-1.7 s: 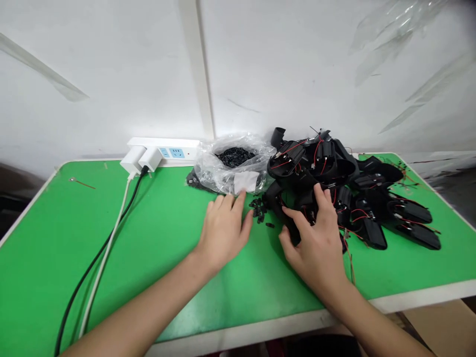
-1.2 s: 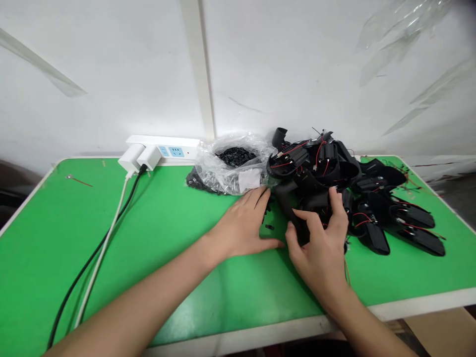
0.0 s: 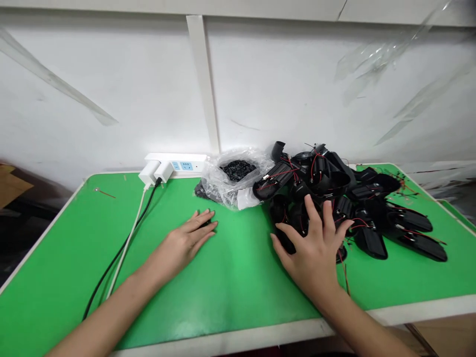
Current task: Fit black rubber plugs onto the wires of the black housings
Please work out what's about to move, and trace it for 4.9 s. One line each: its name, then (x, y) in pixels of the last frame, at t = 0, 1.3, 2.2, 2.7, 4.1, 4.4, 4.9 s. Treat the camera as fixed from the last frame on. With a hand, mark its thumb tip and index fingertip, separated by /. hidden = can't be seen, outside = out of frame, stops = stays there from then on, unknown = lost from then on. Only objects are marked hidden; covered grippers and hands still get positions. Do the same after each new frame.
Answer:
black plastic housing with wires: (283, 220) (233, 216) (192, 197) (169, 195) (208, 206) (210, 207) (214, 206)
black plastic housing with wires: hidden (272, 260) (301, 246) stops
handful of black rubber plugs: (207, 223) (181, 237) stops
left hand: (212, 239)/(221, 227) (229, 187)/(240, 200) (185, 177)/(200, 173) (173, 185)/(182, 174) (219, 211)/(213, 185) (221, 215)/(215, 184) (225, 209)/(221, 181)
right hand: (278, 233)/(281, 227) (261, 260)/(261, 231) (206, 278)/(209, 275) (212, 229)/(205, 222) (231, 207)/(232, 206) (232, 206)/(234, 203) (228, 212)/(237, 201)

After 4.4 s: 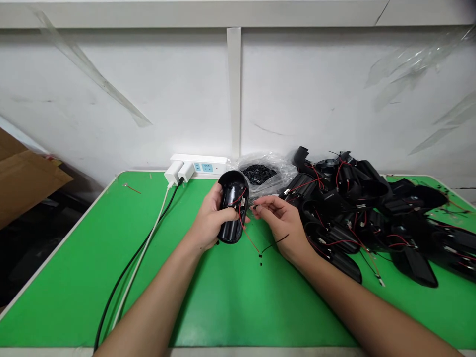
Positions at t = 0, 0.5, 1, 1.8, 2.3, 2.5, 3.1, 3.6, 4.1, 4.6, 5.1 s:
black plastic housing with wires: (232, 206) (237, 207) (238, 210) (236, 212) (234, 216) (238, 219) (242, 220) (246, 220) (249, 219) (252, 219) (259, 227)
left hand: (245, 215)/(238, 184) (247, 209)/(243, 181) (249, 212)/(247, 182) (249, 213)/(247, 187) (250, 217)/(248, 197) (261, 235)/(255, 199) (255, 240)/(258, 212) (263, 244)/(261, 211) (266, 243)/(253, 185) (267, 240)/(261, 191) (253, 237)/(259, 219)
right hand: (255, 207)/(255, 205) (250, 213)/(258, 202) (249, 215)/(257, 206) (250, 215)/(254, 211) (250, 220)/(258, 203) (249, 228)/(258, 189) (249, 239)/(251, 198) (249, 229)/(249, 195) (249, 225)/(249, 195) (251, 222)/(249, 197) (270, 209)/(262, 197)

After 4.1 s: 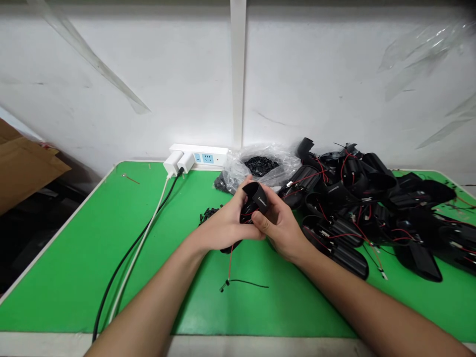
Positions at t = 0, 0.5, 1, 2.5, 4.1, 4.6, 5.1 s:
black plastic housing with wires: (251, 206) (253, 206) (259, 215) (261, 214) (149, 183) stops
black plastic housing with wires: (336, 247) (336, 247) (336, 247) (336, 247) (336, 247) (342, 251) (239, 186)
left hand: (267, 233)/(254, 176) (268, 231)/(263, 182) (253, 228)/(260, 210) (264, 222)/(269, 200) (149, 156)/(100, 156) (325, 232)/(312, 241) (239, 165)/(232, 156)
right hand: (250, 215)/(250, 186) (251, 211)/(250, 187) (272, 199)/(264, 187) (282, 191)/(257, 190) (239, 220)/(235, 227) unknown

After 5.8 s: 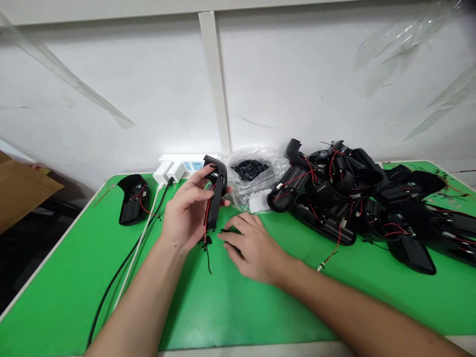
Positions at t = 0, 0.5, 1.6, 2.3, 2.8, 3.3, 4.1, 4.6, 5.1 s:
black plastic housing with wires: (214, 191) (227, 197) (225, 202) (229, 204) (230, 204) (230, 209) (230, 204) (234, 204) (239, 213)
left hand: (215, 192)/(214, 170) (237, 211)/(227, 172) (240, 194)/(213, 168) (240, 198)/(232, 178) (242, 198)/(234, 179) (248, 200)/(241, 186) (243, 224)/(236, 193) (245, 223)/(239, 194) (252, 238)/(254, 201)
right hand: (226, 245)/(217, 241) (227, 237)/(224, 238) (247, 204)/(246, 198) (244, 205)/(245, 200) (244, 206)/(246, 203) (247, 207)/(253, 200) (240, 218)/(242, 197) (240, 223)/(244, 193) (242, 228)/(238, 187)

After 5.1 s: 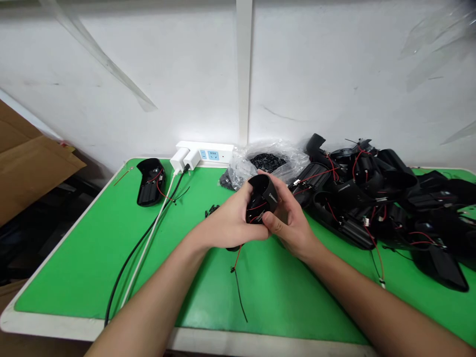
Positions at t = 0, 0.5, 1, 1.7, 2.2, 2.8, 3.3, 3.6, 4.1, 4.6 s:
black plastic housing with wires: (259, 201) (261, 201) (261, 200) (256, 207) (266, 213) (269, 212) (271, 211) (273, 213) (264, 210) (203, 176)
left hand: (269, 229)/(273, 192) (276, 231)/(272, 183) (272, 232)/(270, 187) (282, 227)/(269, 178) (273, 234)/(274, 185) (265, 223)/(273, 207) (277, 217)/(277, 201) (280, 225)/(278, 210) (276, 218)/(273, 202) (218, 185)/(197, 168)
right hand: (263, 216)/(260, 175) (260, 214)/(261, 180) (260, 212)/(261, 182) (263, 207)/(262, 177) (302, 196)/(276, 183) (275, 191)/(262, 187) (303, 183)/(274, 185) (307, 183)/(271, 188) (303, 187)/(273, 185) (277, 208)/(290, 198)

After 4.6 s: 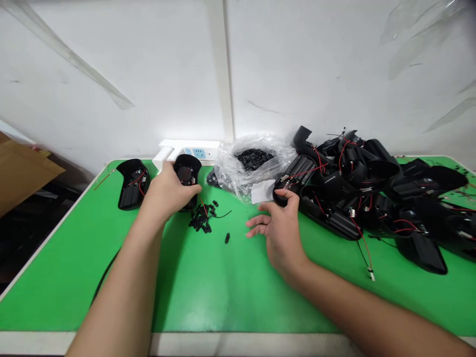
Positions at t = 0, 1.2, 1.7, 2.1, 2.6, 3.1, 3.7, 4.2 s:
black plastic housing with wires: (295, 179) (293, 172) (232, 182) (233, 179) (242, 181) (260, 188) (253, 202) (254, 206)
left hand: (204, 185)/(181, 168) (199, 167)/(183, 158) (189, 144)/(243, 181) (199, 146)/(239, 171) (210, 162)/(239, 176) (237, 174)/(233, 175) (246, 177)/(248, 180) (238, 180)/(250, 175)
right hand: (262, 205)/(276, 194) (252, 213)/(268, 201) (238, 222)/(233, 225) (245, 205)/(239, 210) (242, 212)/(274, 171) (283, 173)/(266, 162) (272, 179)/(251, 172) (272, 179)/(250, 174)

